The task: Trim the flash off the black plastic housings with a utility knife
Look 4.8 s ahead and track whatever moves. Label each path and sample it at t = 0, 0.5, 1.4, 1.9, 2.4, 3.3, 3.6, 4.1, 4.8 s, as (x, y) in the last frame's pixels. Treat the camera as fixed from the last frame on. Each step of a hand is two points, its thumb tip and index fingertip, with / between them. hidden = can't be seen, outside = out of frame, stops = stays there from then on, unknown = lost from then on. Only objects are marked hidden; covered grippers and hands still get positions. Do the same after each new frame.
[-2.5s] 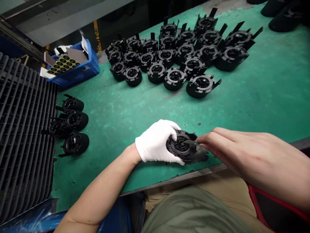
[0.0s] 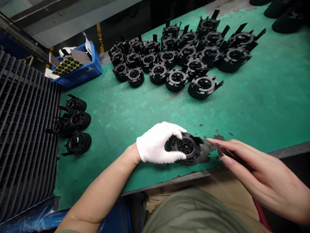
round black plastic housing: (186, 147) (178, 149) stops
utility knife: (224, 150) (216, 148) (194, 136) (196, 136) (203, 141) (202, 150) (197, 148) (197, 139) (194, 139)
left hand: (185, 162)/(181, 140) (180, 186)/(186, 132) (188, 180)/(185, 146) (188, 181)/(184, 146) (187, 180)/(187, 139) (186, 180)/(184, 141) (186, 178)/(187, 138) (186, 179)/(186, 138) (190, 179)/(184, 146)
right hand: (222, 157)/(206, 142) (218, 153)/(205, 142) (207, 134)/(185, 137) (211, 137)/(185, 140) (216, 148)/(188, 146) (223, 162)/(191, 145) (219, 159)/(195, 145) (211, 140)/(192, 138) (202, 152)/(190, 138)

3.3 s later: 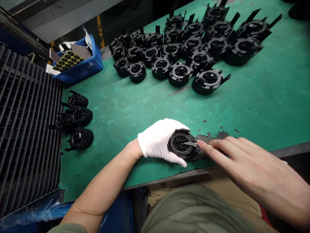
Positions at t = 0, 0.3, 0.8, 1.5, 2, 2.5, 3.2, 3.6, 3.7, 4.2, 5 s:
round black plastic housing: (182, 144) (182, 144) (182, 144) (182, 144) (179, 133) (182, 135) (181, 135) (182, 135) (181, 135) (182, 134) (184, 144)
utility knife: (206, 146) (201, 144) (201, 136) (198, 135) (214, 153) (203, 132) (200, 128) (202, 131) (202, 133) (215, 136) (204, 139)
left hand: (189, 176)/(187, 138) (188, 175)/(190, 134) (188, 175)/(189, 134) (193, 175)/(187, 142) (190, 160)/(185, 120) (183, 153)/(188, 118) (184, 154)/(188, 121) (183, 155)/(188, 121) (184, 155)/(187, 121) (182, 150)/(186, 119) (187, 173)/(193, 130)
right hand: (228, 159)/(194, 142) (223, 156)/(198, 141) (215, 137)/(196, 135) (206, 148)/(193, 135) (207, 139)/(191, 145) (210, 134)/(195, 126) (217, 128)/(193, 125) (221, 131)/(194, 130) (221, 134)/(195, 132) (221, 143)/(204, 131) (226, 138)/(200, 134)

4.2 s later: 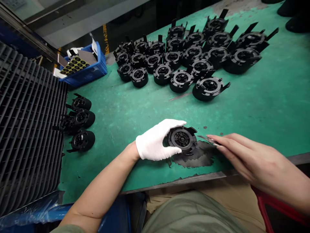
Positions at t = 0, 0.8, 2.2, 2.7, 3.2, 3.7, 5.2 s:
round black plastic housing: (182, 139) (184, 150) (184, 149) (177, 154) (182, 150) stops
utility knife: (215, 142) (205, 145) (200, 138) (191, 143) (199, 140) (202, 140) (208, 152)
left hand: (182, 156)/(186, 124) (187, 180)/(194, 135) (190, 182)/(194, 138) (189, 186)/(184, 151) (192, 182)/(188, 146) (191, 181)/(192, 140) (191, 178)/(193, 137)
right hand: (221, 150)/(204, 137) (226, 145)/(200, 140) (211, 133)/(194, 136) (201, 135)/(187, 138) (217, 133)/(194, 135) (223, 136)/(197, 138) (235, 159)/(203, 147)

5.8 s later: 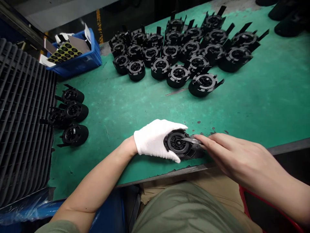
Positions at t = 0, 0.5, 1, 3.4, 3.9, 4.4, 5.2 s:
round black plastic housing: (178, 143) (178, 143) (177, 142) (177, 136) stops
utility knife: (199, 142) (195, 140) hidden hidden (260, 149) (257, 168) (295, 204)
red-backed sandpaper piece: (50, 47) (50, 47) (50, 47) (162, 39) (238, 127) (234, 153) (232, 155)
left hand: (185, 170)/(186, 132) (184, 170)/(186, 132) (184, 170)/(186, 132) (139, 52)/(136, 58) (212, 112)/(206, 117) (225, 158)/(222, 137) (224, 164)/(225, 143)
right hand: (214, 148)/(192, 137) (223, 148)/(191, 137) unknown

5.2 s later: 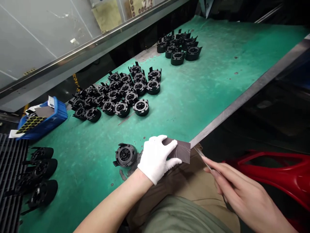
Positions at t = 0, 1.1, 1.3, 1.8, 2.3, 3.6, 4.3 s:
utility knife: (213, 173) (199, 154) (196, 150) (195, 151) (194, 149) hidden (199, 155)
left hand: (178, 161)/(173, 144) (178, 161)/(173, 143) (179, 162)/(174, 146) (185, 161)/(183, 148) stops

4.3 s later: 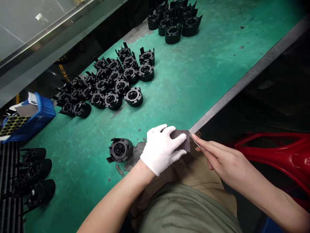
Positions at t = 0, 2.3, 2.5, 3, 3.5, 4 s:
round black plastic housing: (120, 150) (120, 150) (120, 150) (120, 150) (128, 144) (132, 148)
utility knife: (199, 143) hidden hidden hidden (164, 136) (155, 140)
red-backed sandpaper piece: (181, 140) hidden (6, 122) outside stops

